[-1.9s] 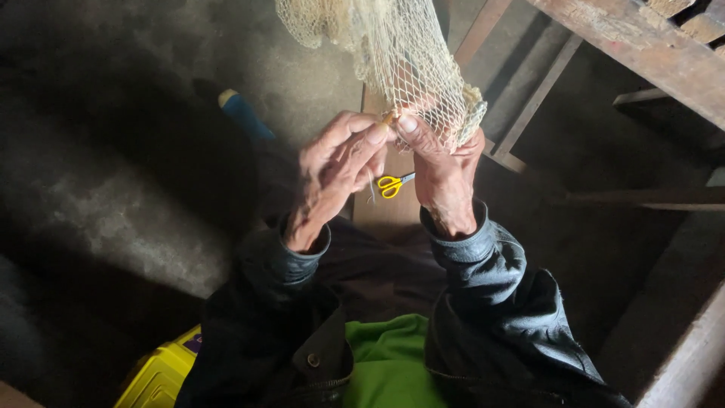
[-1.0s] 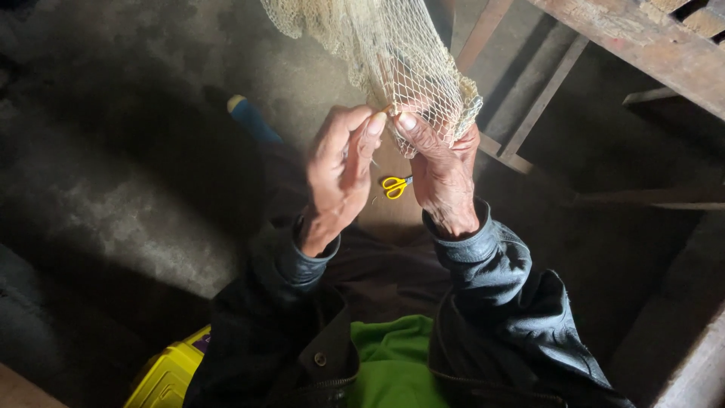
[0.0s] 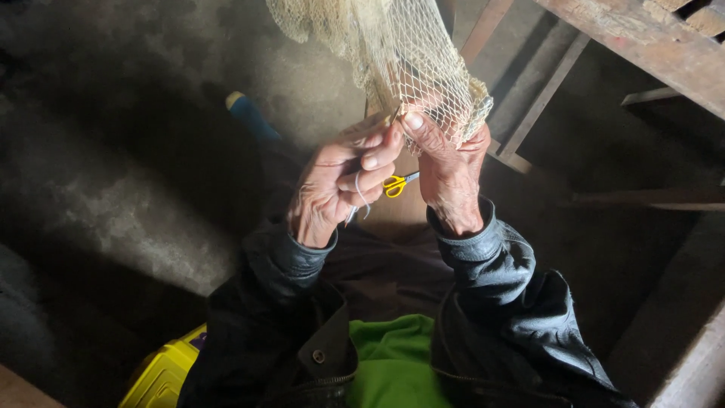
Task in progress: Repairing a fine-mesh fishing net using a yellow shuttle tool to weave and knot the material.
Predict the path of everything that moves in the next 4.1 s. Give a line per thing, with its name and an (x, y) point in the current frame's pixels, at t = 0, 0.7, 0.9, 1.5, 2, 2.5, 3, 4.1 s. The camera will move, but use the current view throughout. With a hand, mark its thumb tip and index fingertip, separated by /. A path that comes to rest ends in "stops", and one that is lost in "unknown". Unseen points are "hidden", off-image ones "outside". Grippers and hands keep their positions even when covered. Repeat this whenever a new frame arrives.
cream fine-mesh fishing net: (415, 62) (419, 65) (420, 65) (420, 67) (420, 69) (422, 69) (424, 71) (431, 73)
left hand: (381, 138)/(401, 134) (383, 126)/(392, 113) (384, 126)/(392, 114) (386, 128)/(393, 116) (388, 126)/(395, 114) (385, 128)/(394, 115) (390, 132)/(395, 111) (386, 131)/(401, 115)

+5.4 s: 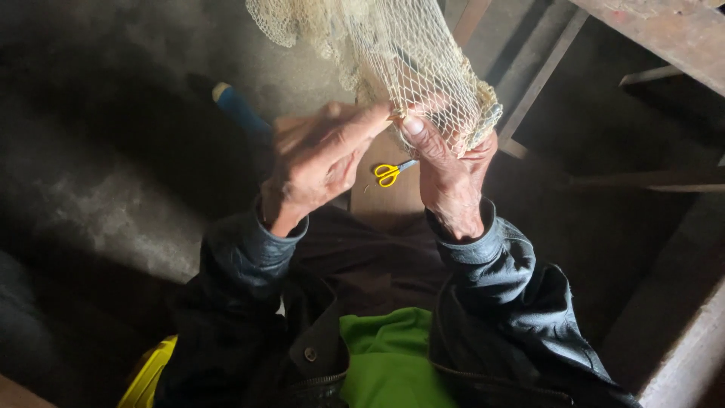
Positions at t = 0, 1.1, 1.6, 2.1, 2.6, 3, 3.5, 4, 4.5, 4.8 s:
yellow-orange netting shuttle: (392, 117) (399, 125) (398, 113) (396, 114) (394, 120) (392, 123) (397, 129) (393, 124) (397, 132) (379, 138)
left hand: (374, 123)/(393, 107) (376, 138)/(394, 116) (387, 131)/(398, 105) (388, 128)/(397, 101) (388, 133)/(394, 107) (384, 136)/(393, 109) (369, 139)/(398, 119) (380, 144)/(390, 121) (373, 152)/(394, 133) (368, 142)/(395, 122)
right hand: (403, 108)/(425, 87) (406, 118)/(434, 88) (406, 102)/(437, 68) (405, 106)/(438, 67) (406, 115)/(427, 89) (401, 119)/(422, 96) (402, 123)/(429, 95) (406, 123)/(423, 101) (401, 120)/(421, 99) (413, 119)/(440, 86)

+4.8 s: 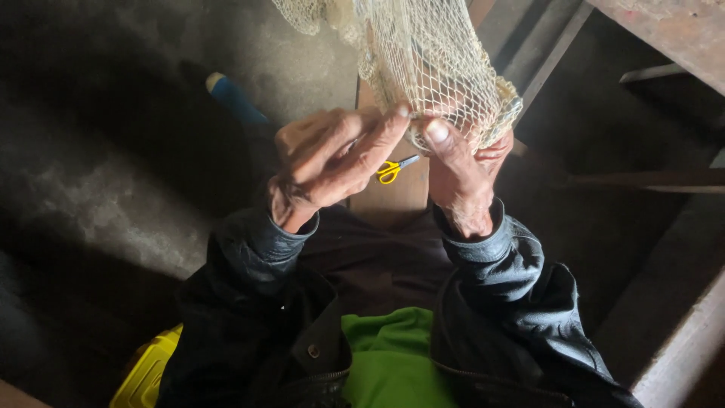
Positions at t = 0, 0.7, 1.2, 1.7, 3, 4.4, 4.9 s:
cream fine-mesh fishing net: (439, 62) (430, 57) (424, 60) (427, 62) (395, 59) (424, 72) (417, 72)
yellow-orange netting shuttle: (388, 129) (354, 141) (356, 140) (343, 130) (340, 133) (317, 80) (321, 91)
left hand: (378, 132)/(408, 112) (411, 152)/(384, 119) (393, 128)/(386, 100) (382, 107)/(378, 106) (389, 117)/(387, 105) (381, 98)/(372, 81) (388, 104)/(379, 87)
right hand: (425, 110)/(454, 76) (421, 106)/(437, 71) (413, 101)/(430, 67) (415, 102)/(423, 87) (400, 98)/(394, 82) (403, 113)/(416, 70) (399, 118)/(407, 71)

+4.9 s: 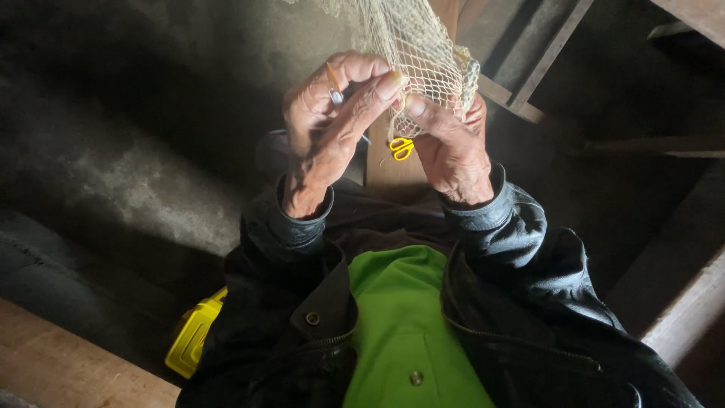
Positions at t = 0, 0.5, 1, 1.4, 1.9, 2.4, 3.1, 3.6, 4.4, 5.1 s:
cream fine-mesh fishing net: (421, 57) (422, 57) (428, 56) (437, 56) (435, 47) (441, 53) (440, 61) (437, 62) (438, 68) (429, 69)
yellow-orange netting shuttle: (333, 80) (338, 74) (342, 80) (349, 71) (396, 99) (403, 104) (399, 103) (400, 101) (399, 106) (395, 108)
left hand: (395, 90)/(386, 73) (393, 85)/(389, 70) (389, 100)/(372, 63) (362, 80)/(364, 102) (389, 119)/(390, 105) (393, 125)/(400, 104) (388, 132)/(395, 101) (350, 178)/(389, 98) (390, 128)/(399, 103) (389, 125)/(395, 105)
right hand: (407, 101)/(413, 55) (404, 100)/(418, 50) (409, 103)/(428, 51) (411, 103)/(445, 46) (419, 90)/(440, 44) (413, 102)/(446, 51) (411, 102)/(437, 86) (413, 103)/(436, 77) (412, 103)/(433, 96) (409, 106)/(425, 76)

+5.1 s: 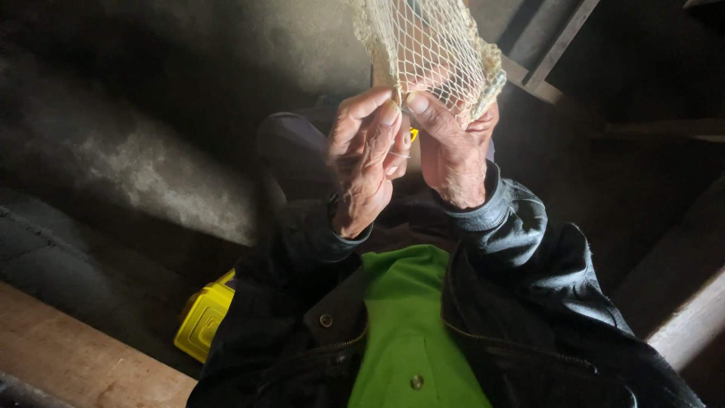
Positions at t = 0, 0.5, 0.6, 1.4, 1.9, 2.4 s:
cream fine-mesh fishing net: (433, 54) (419, 51) (414, 51) (413, 52) (406, 51) (411, 47)
yellow-orange netting shuttle: (395, 99) (386, 95) (382, 94) (380, 94) stops
left hand: (388, 118)/(395, 96) (378, 115)/(382, 96) (376, 115)/(373, 97) (369, 105)/(367, 88) (376, 111)/(371, 87) (375, 109)/(365, 88)
right hand: (411, 97)/(428, 63) (402, 95)/(411, 77) (400, 94)/(413, 63) (392, 94)/(411, 46) (391, 86)/(406, 34) (394, 86)/(414, 40)

